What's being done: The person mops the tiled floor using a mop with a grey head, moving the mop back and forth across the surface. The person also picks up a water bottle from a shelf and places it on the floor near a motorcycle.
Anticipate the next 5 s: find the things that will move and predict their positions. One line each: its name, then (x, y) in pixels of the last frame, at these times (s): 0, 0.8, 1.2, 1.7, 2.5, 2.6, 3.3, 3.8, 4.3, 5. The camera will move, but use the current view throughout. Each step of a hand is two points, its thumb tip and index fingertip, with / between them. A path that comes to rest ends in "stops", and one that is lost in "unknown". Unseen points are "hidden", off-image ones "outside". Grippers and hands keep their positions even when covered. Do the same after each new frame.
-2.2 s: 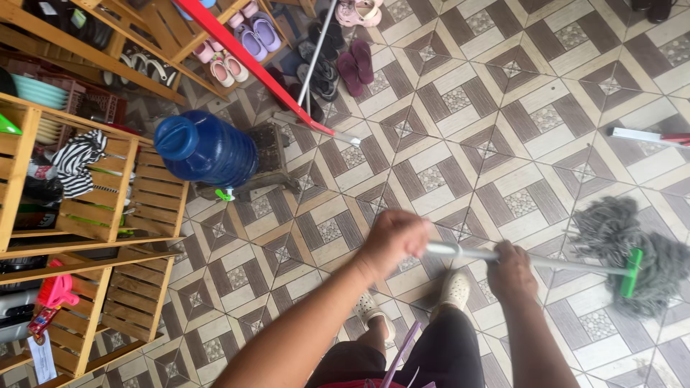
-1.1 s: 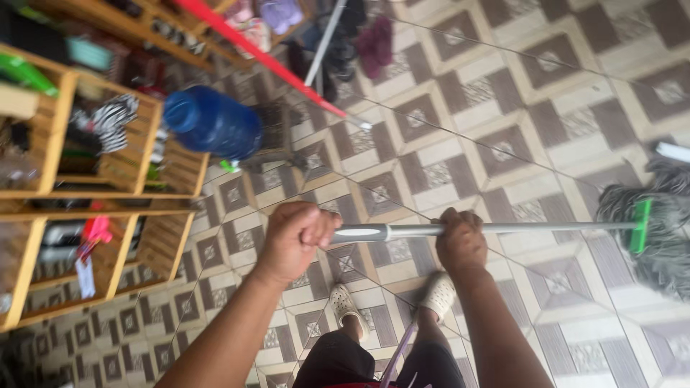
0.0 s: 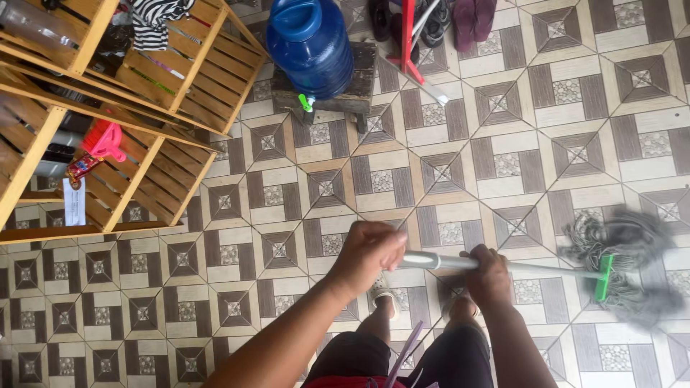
grey string mop with green clamp and silver handle: (520, 267) (412, 251) outside (560, 324) (433, 271) (494, 302) outside outside outside outside
left hand: (403, 235)/(382, 261) (219, 234)/(216, 252) (532, 359)/(535, 355) (419, 304)/(440, 299) (215, 341)/(218, 354) (306, 333)/(313, 341) (502, 358)/(512, 371) outside outside outside
right hand: (469, 262)/(467, 258) (376, 234)/(381, 230) (556, 335)/(562, 343) (481, 268)/(488, 270) (377, 232)/(384, 228) (422, 251)/(432, 254) (522, 380)/(526, 381) (564, 373)/(564, 385) outside outside

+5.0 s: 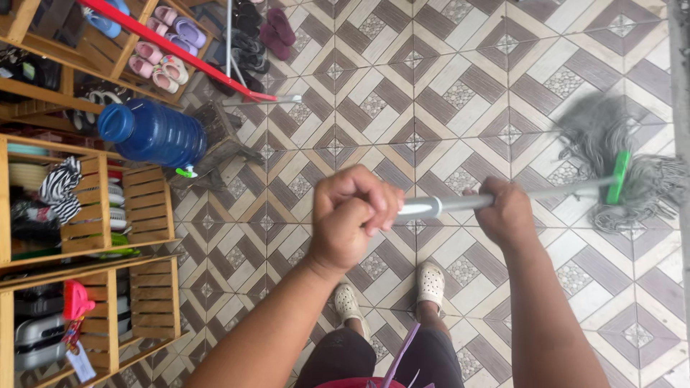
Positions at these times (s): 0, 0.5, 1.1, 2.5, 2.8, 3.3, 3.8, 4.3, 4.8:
grey string mop with green clamp and silver handle: (534, 194) (494, 284) (458, 187) (427, 215) (491, 211) (491, 183) (516, 202) (485, 202) (561, 203)
left hand: (365, 208)/(374, 208) (363, 237)/(364, 241) (288, 226)/(289, 225) (117, 190)/(129, 193) (332, 193)/(343, 196) (318, 202)/(323, 209) (353, 204)/(360, 211) (274, 181)/(276, 190) (398, 174)/(403, 178)
right hand: (462, 191)/(482, 203) (450, 268)/(456, 271) (408, 191)/(427, 196) (378, 214)/(388, 207) (451, 219)/(466, 204) (438, 203)/(450, 198) (459, 218)/(471, 212) (410, 216)/(422, 206) (487, 211)/(499, 204)

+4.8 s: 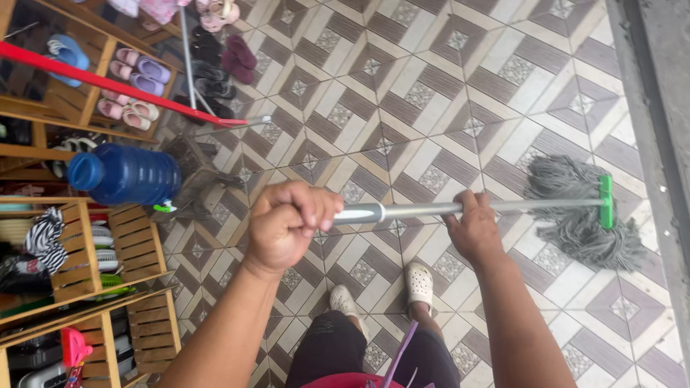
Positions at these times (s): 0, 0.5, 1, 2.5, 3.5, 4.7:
grey string mop with green clamp and silver handle: (497, 206) (436, 188) (482, 204) (451, 165) (367, 183) (469, 302)
left hand: (296, 218)/(298, 222) (225, 204)/(231, 208) (317, 225)/(319, 231) (270, 219)/(276, 222) (158, 251)/(158, 256) (319, 266)/(321, 274)
right hand: (444, 214)/(456, 204) (377, 200)/(393, 187) (435, 215)/(443, 205) (408, 190)/(409, 177) (340, 210)/(344, 196) (427, 280)/(435, 274)

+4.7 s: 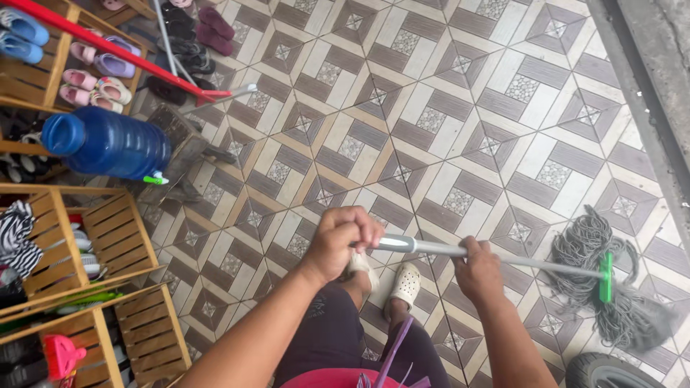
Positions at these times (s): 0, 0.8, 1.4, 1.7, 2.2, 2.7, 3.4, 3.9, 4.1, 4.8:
grey string mop with green clamp and silver handle: (507, 259) (327, 244) (378, 288) (258, 260) (373, 307) (297, 269) (326, 308) (279, 342) (329, 372) (303, 332)
left hand: (360, 234)/(365, 240) (108, 307)/(111, 314) (216, 328)/(215, 336) outside (226, 334)/(226, 344) (102, 378)/outside (147, 365)/(140, 378) outside (186, 386)/outside (112, 370)/outside
right hand: (453, 255)/(461, 248) (314, 249)/(321, 240) (368, 277)/(372, 269) (270, 256)/(281, 251) (368, 291)/(374, 284) (301, 268)/(303, 260) (316, 281)/(325, 278) (289, 307)/(302, 308) (332, 328)/(343, 331) (302, 296)/(315, 297)

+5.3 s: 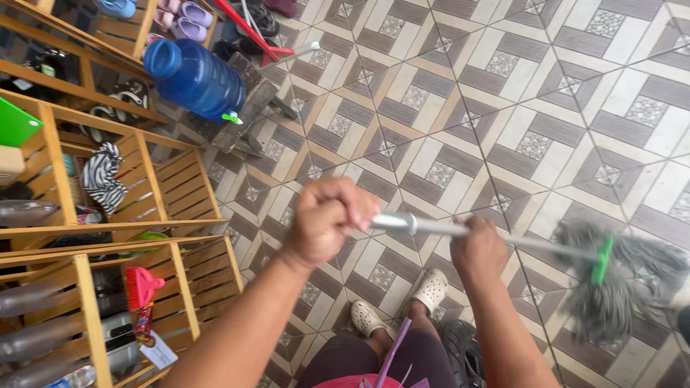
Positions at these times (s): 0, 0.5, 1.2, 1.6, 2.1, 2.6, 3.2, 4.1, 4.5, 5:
grey string mop with green clamp and silver handle: (512, 239) (504, 191) (452, 179) (314, 205) (329, 308) (239, 270) (298, 288) (238, 264) (175, 342) (177, 321)
left hand: (349, 211)/(349, 220) (324, 205)/(326, 212) (295, 243)/(293, 253) (127, 306)/(116, 319) (158, 323)/(150, 336) (93, 379)/outside (128, 355)/(121, 367) outside outside outside
right hand: (460, 227)/(463, 225) (446, 185)/(459, 191) (417, 184)/(429, 186) (309, 203)/(327, 205) (325, 275)/(338, 274) (266, 259)/(281, 255) (307, 269)/(317, 267) (272, 265)/(278, 261) (213, 343)/(221, 333) (225, 314)/(235, 304)

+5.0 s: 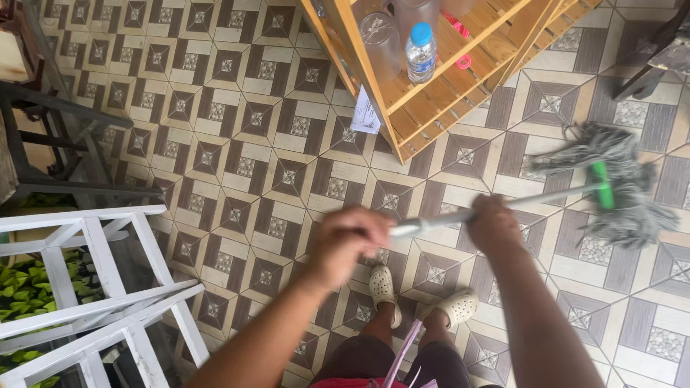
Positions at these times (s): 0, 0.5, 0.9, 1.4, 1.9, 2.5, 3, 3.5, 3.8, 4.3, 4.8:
grey string mop with green clamp and silver handle: (516, 204) (447, 219) (480, 208) (562, 219) (357, 253) (437, 224) (650, 361) (562, 263) (603, 303) outside outside
left hand: (370, 240)/(378, 245) (257, 294)/(262, 306) (325, 266)/(331, 280) (433, 302)/(445, 308) outside (264, 276)/(270, 288) (520, 312)/(529, 327) (370, 265)/(386, 280) (464, 254)/(466, 272) (585, 344)/(579, 361) outside
right hand: (463, 209)/(475, 212) (394, 231)/(403, 224) (437, 219)/(444, 210) (495, 230)/(511, 233) (331, 275)/(339, 264) (399, 226)/(416, 228) (558, 311)/(565, 318) (471, 229)/(479, 236) (517, 250)/(520, 260) (558, 359)/(560, 359) (625, 342)/(622, 349)

